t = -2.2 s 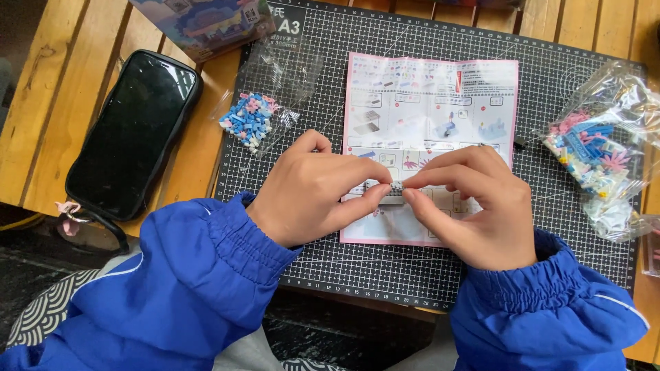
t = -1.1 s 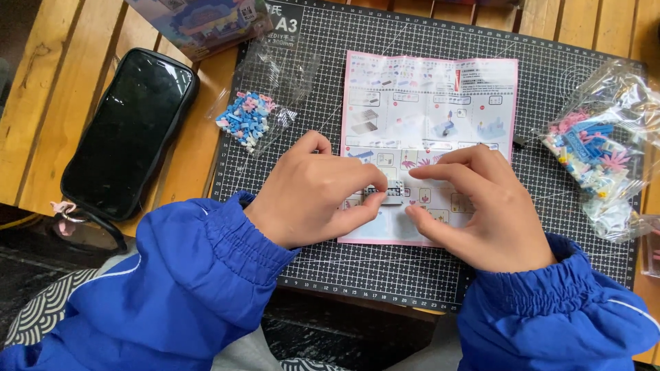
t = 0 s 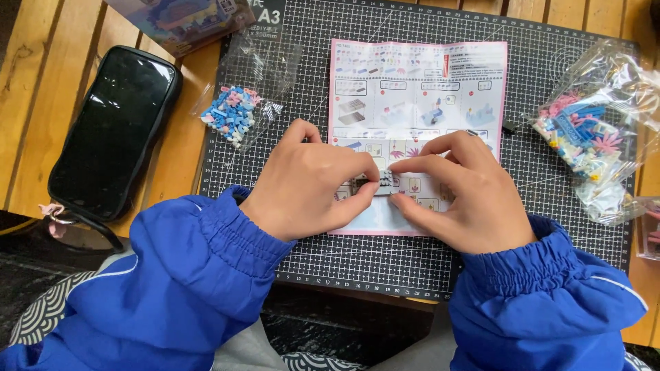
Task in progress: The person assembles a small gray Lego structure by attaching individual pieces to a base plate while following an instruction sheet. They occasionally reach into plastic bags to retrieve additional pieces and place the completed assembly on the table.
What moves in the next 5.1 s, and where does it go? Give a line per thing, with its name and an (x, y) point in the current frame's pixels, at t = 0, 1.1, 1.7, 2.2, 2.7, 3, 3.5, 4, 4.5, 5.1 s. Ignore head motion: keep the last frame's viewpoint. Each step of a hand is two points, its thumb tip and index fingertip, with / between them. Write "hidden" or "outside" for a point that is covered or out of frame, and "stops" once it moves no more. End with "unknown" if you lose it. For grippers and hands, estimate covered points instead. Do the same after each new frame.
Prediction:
left hand: (373, 177)/(369, 183) (379, 177)/(367, 184) (378, 177)/(365, 185) (378, 173)/(353, 195) (380, 185)/(371, 184) (377, 183)/(373, 177) (377, 174)/(372, 177) (376, 178)/(364, 182) (378, 184)/(370, 161) (375, 185)/(369, 163)
right hand: (396, 199)/(394, 167) (396, 198)/(394, 167) (397, 198)/(393, 167) (397, 197)/(393, 168) (398, 196)/(397, 166) (402, 191)/(402, 173) (393, 183)/(391, 177) (393, 180)/(392, 176) (388, 192)/(402, 161) (386, 192)/(401, 164)

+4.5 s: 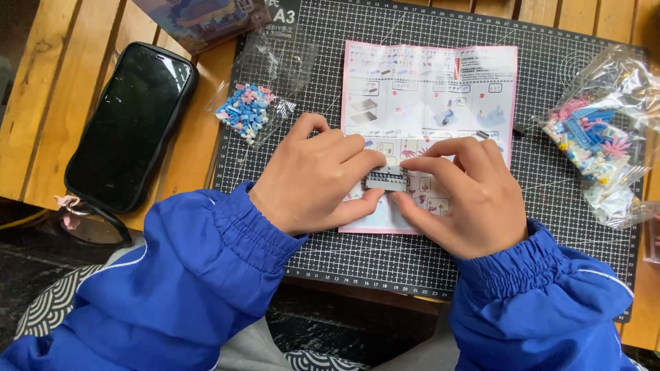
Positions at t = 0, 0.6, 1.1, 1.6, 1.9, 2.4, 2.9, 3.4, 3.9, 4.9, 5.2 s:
small gray Lego strip: hidden hidden hidden hidden hidden (485, 151) (475, 153) (447, 159) (399, 176) stops
left hand: (383, 185)/(377, 162) (381, 186)/(375, 164) (382, 190)/(376, 166) (385, 188)/(378, 164) (384, 187)/(375, 166) (381, 190)/(370, 164) (367, 186)/(355, 165) (370, 187)/(359, 163) (367, 191)/(358, 154) (370, 190)/(367, 161) (385, 187)/(380, 169)
right hand: (393, 193)/(408, 163) (392, 194)/(407, 166) (390, 194)/(399, 165) (391, 192)/(396, 164) (395, 199)/(403, 158) (511, 139)/(516, 127) (474, 169)/(487, 146) (449, 168)/(455, 151) (407, 182)/(401, 167) (409, 182)/(407, 167) (409, 180)/(410, 171)

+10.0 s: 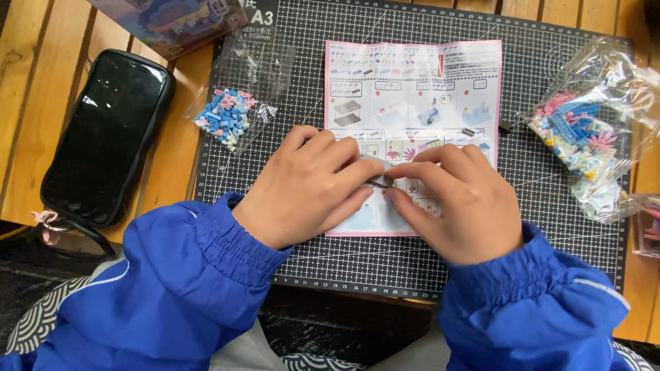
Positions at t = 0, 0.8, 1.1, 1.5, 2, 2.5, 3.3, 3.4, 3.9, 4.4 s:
gray Lego base plate assembly: (378, 174) (379, 173) (375, 175) (365, 187) (381, 185) (376, 183) (378, 180) (378, 180) (373, 184) (385, 176)
small gray Lego strip: hidden (462, 158) (399, 175) (377, 190) (383, 176) (373, 177) (377, 173) (376, 173) (375, 180) hidden
left hand: (371, 183)/(375, 169) (368, 178)/(372, 168) (373, 192)/(374, 162) (375, 185)/(370, 178) (375, 181)/(373, 167) (369, 188)/(367, 164) (369, 187)/(368, 165) (368, 188)/(367, 166) (370, 183)/(366, 175) (370, 173)/(362, 178)
right hand: (391, 186)/(394, 171) (470, 167)/(471, 157) (411, 180)/(414, 175) (383, 191)/(385, 185) (393, 177)/(394, 175) (385, 178)/(386, 172) (388, 174)/(389, 172) (386, 175)/(389, 173) (388, 173)/(387, 173) (416, 179)/(408, 166)

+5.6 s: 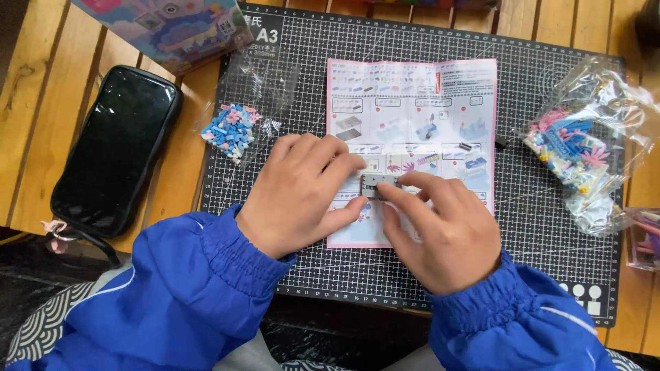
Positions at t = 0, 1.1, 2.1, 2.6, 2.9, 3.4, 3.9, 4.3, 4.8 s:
small gray Lego strip: (465, 146) (465, 146) (466, 145) (429, 172) (421, 171) (420, 171) (420, 170) (421, 170) (410, 182)
right hand: (388, 198)/(384, 184) (452, 183)/(441, 176) (472, 157)/(477, 139) (437, 174)/(443, 169) (431, 175)/(432, 172) (428, 176)/(434, 173) (429, 177)/(436, 176) (433, 176)/(435, 171) (413, 188)/(417, 186)

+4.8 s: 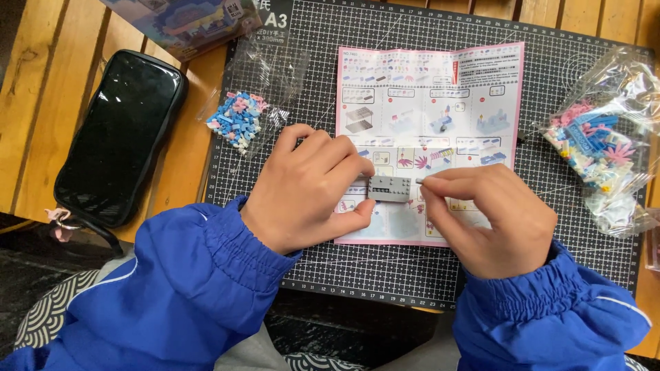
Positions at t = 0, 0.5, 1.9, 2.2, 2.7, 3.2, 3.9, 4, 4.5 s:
gray Lego base plate assembly: (389, 189) (389, 190) (387, 189) (388, 188) (388, 188) (388, 188) (390, 188) (389, 189) (401, 183)
small gray Lego strip: (420, 181) (416, 181) (390, 191) (389, 192) hidden hidden hidden hidden (399, 194)
left hand: (372, 197)/(365, 172) (372, 199)/(363, 174) (378, 197)/(368, 172) (379, 197)/(368, 173) (377, 198)/(367, 173) (380, 202)/(368, 168) (370, 194)/(366, 152) (372, 207)/(371, 159) (395, 196)/(385, 185)
right hand: (423, 188)/(427, 186) (423, 189)/(450, 169) (397, 196)/(401, 184) (398, 195)/(401, 184) (402, 191)/(396, 179) (410, 187)/(401, 177) (412, 188)/(406, 174) (409, 189)/(405, 176) (403, 198)/(413, 187)

